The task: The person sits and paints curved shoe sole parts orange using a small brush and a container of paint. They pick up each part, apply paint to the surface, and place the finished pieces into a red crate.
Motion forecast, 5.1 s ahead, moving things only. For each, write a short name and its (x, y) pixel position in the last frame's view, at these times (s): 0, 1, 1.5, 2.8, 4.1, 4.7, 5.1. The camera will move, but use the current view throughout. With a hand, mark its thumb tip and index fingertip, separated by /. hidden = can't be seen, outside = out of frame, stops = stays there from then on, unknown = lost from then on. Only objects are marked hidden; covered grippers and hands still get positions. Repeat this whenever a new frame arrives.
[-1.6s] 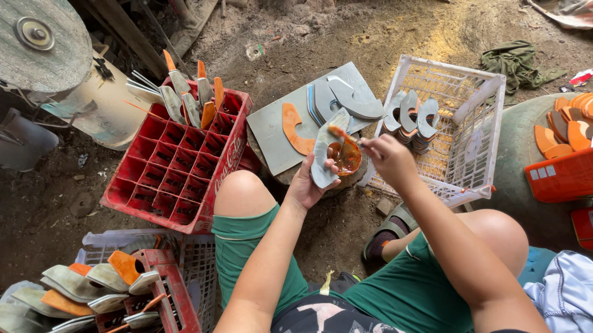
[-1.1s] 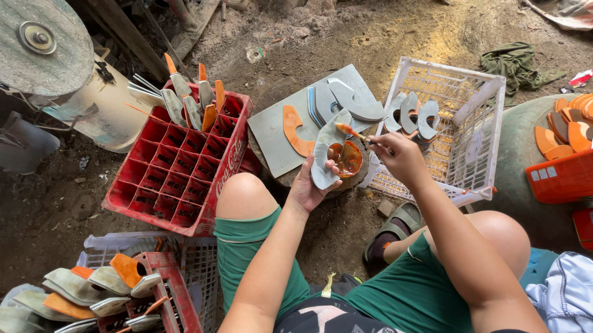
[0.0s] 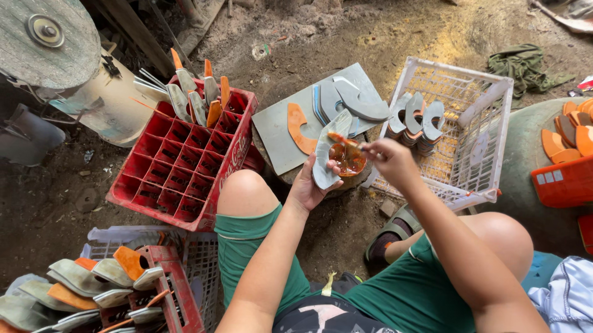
small paintbrush with blue handle: (358, 146) (364, 147) (379, 128) (405, 111) (369, 168) (369, 158) (380, 139)
grey curved sole pieces (small stack): (325, 148) (320, 142) (329, 149) (366, 129) (333, 107) (339, 121) (336, 124)
left hand: (311, 154)/(331, 154) (306, 152)/(327, 148) (311, 157)/(334, 156) (340, 164)/(349, 135) (325, 139)/(318, 116) (323, 149)/(318, 134) (323, 155)/(316, 141)
right hand: (368, 151)/(369, 144) (374, 153)/(373, 145) (380, 138)/(382, 133) (391, 132)/(391, 139) (378, 172)/(373, 167) (376, 162)/(370, 156) (388, 151)/(387, 140)

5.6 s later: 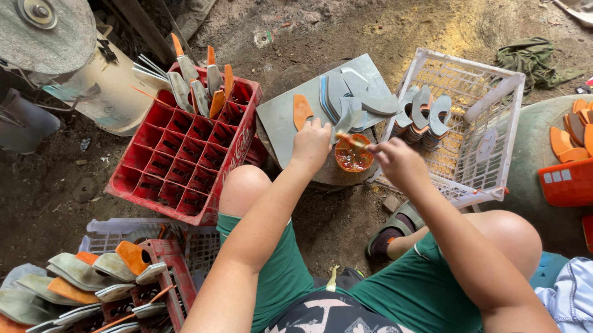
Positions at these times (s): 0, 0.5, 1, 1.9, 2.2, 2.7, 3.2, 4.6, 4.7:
small paintbrush with blue handle: (365, 147) (387, 129) (380, 135) (367, 143) (374, 141) (394, 124) (399, 120) (379, 148) (370, 148)
grey curved sole pieces (small stack): (349, 115) (354, 117) (362, 113) (356, 119) (352, 120) (356, 140) (350, 129) (343, 115) (338, 112)
left hand: (329, 147)/(327, 130) (328, 142)/(330, 128) (334, 149)/(338, 125) (327, 149)/(334, 128) (326, 150)/(330, 129) (322, 157)/(332, 138) (325, 154)/(331, 134) (329, 151)/(326, 128) (337, 144)/(335, 129)
right hand: (376, 152)/(378, 149) (391, 143)/(392, 135) (385, 143)/(385, 135) (382, 146)/(384, 145) (388, 146)/(389, 143) (401, 136)/(400, 130) (404, 132)/(406, 123) (390, 152)/(390, 146) (379, 154)/(379, 151)

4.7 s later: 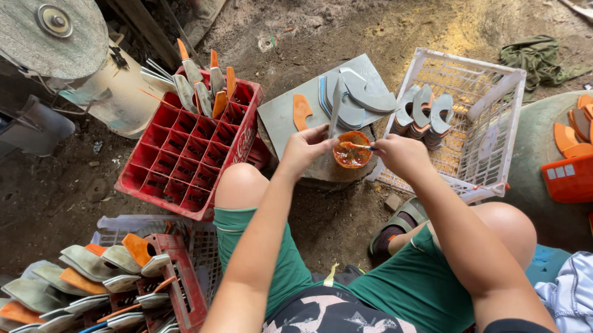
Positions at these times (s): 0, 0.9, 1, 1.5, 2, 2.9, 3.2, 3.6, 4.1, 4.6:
small paintbrush with blue handle: (367, 147) (377, 142) (368, 148) (378, 131) (366, 143) (370, 148) (393, 120) (371, 132) (380, 125) (368, 149)
grey curved sole pieces (small stack): (335, 111) (334, 141) (341, 148) (341, 148) (342, 149) (332, 144) (332, 144) (337, 149) (332, 145) (330, 144)
left hand: (334, 143)/(332, 128) (323, 146)/(343, 144) (328, 147)/(348, 147) (330, 149)/(350, 150) (330, 151)/(350, 151) (321, 149)/(340, 145) (323, 151)/(342, 147) (329, 154)/(347, 152) (323, 151)/(343, 148) (320, 151)/(340, 147)
right hand: (375, 153)/(376, 149) (384, 153)/(381, 141) (378, 154)/(377, 144) (383, 146)/(383, 139) (372, 152)/(372, 144) (378, 155)/(375, 153) (401, 138)/(400, 132) (372, 143)/(374, 139) (383, 140)/(384, 135) (374, 157)/(374, 154)

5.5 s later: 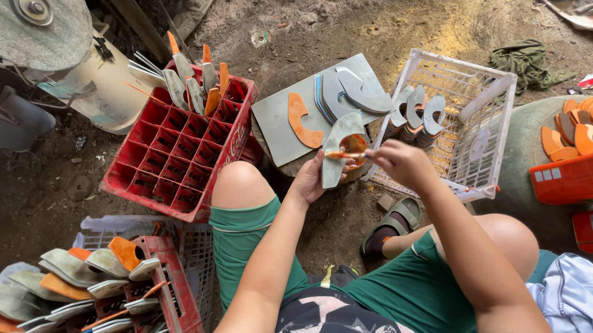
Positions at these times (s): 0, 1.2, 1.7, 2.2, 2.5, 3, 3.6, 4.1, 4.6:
small paintbrush with blue handle: (358, 155) (372, 143) (362, 150) (360, 153) (359, 149) (355, 141) stops
grey curved sole pieces (small stack): (334, 148) (327, 147) (276, 99) (206, 113) (204, 99) (230, 56) (237, 68) hidden hidden
left hand: (318, 150)/(340, 152) (316, 153)/(336, 154) (275, 135)/(268, 119) (169, 115)/(190, 75) (184, 93)/(200, 69) (212, 71)/(246, 69) (224, 86)/(267, 73) (240, 87)/(264, 67) (245, 75)/(263, 62)
right hand: (371, 160)/(368, 156) (378, 152)/(380, 148) (371, 155)/(372, 151) (362, 156)/(377, 146) (361, 132)/(377, 126) (296, 74)/(307, 72) (257, 44)/(264, 50) (290, 73)/(293, 72) (302, 94)/(304, 92)

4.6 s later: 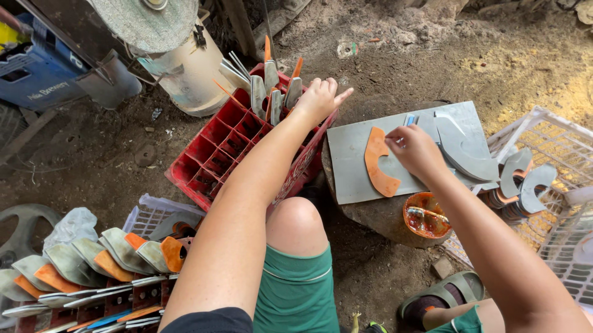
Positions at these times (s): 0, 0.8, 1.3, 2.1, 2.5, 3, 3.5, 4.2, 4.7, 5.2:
small paintbrush with blue handle: (435, 216) (435, 216) (435, 216) (435, 216) (435, 216) (435, 224) (429, 225) (432, 227) (424, 236) (500, 260)
orange curved sole piece: (372, 163) (372, 163) (375, 160) (386, 181) (388, 163) (391, 183) (393, 181) (390, 180) (391, 184) (380, 173)
left hand: (329, 97)/(353, 88) (326, 91)/(328, 81) (317, 73)/(318, 73) (403, 143)/(390, 120) (394, 192)/(388, 174) (390, 216)/(387, 201) (395, 214)/(390, 198) (391, 210)/(387, 193) (390, 217)/(384, 199) (384, 203)/(389, 195)
right hand: (387, 142)/(389, 139) (375, 156)/(378, 153) (375, 171)/(385, 165) (374, 167)/(382, 168) (409, 171)/(400, 172) (443, 230)/(446, 221) (434, 234)/(440, 231) (449, 239)/(450, 238) (426, 252)/(437, 248) (499, 271)/(514, 267)

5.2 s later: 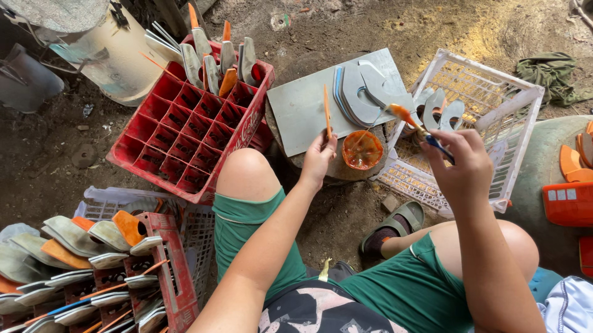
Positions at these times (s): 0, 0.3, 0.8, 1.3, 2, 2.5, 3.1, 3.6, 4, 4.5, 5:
small paintbrush with blue handle: (423, 132) (416, 126) (401, 130) (388, 127) (386, 131) (384, 155) (378, 142) (395, 122) (385, 130) (406, 120) (415, 117)
orange curved sole piece: (327, 114) (329, 118) (356, 127) (348, 122) (347, 124) (335, 117) (345, 127) (347, 128) (340, 124) stops
left hand: (334, 137)/(338, 133) (323, 136)/(338, 134) (347, 147)/(358, 140) (340, 144)/(349, 136) (338, 143)/(348, 137) (325, 137)/(334, 133) (336, 143)/(345, 140) (336, 146)/(345, 140) (330, 141)/(341, 139) stops
right hand: (423, 141)/(434, 136) (412, 146)/(417, 137) (395, 139)/(401, 131) (383, 141)/(385, 134) (388, 139)/(391, 133) (388, 164)/(390, 158) (381, 151)/(383, 142) (384, 138)/(390, 131) (387, 140)/(390, 135) (401, 133)/(407, 126) (409, 129)/(414, 120)

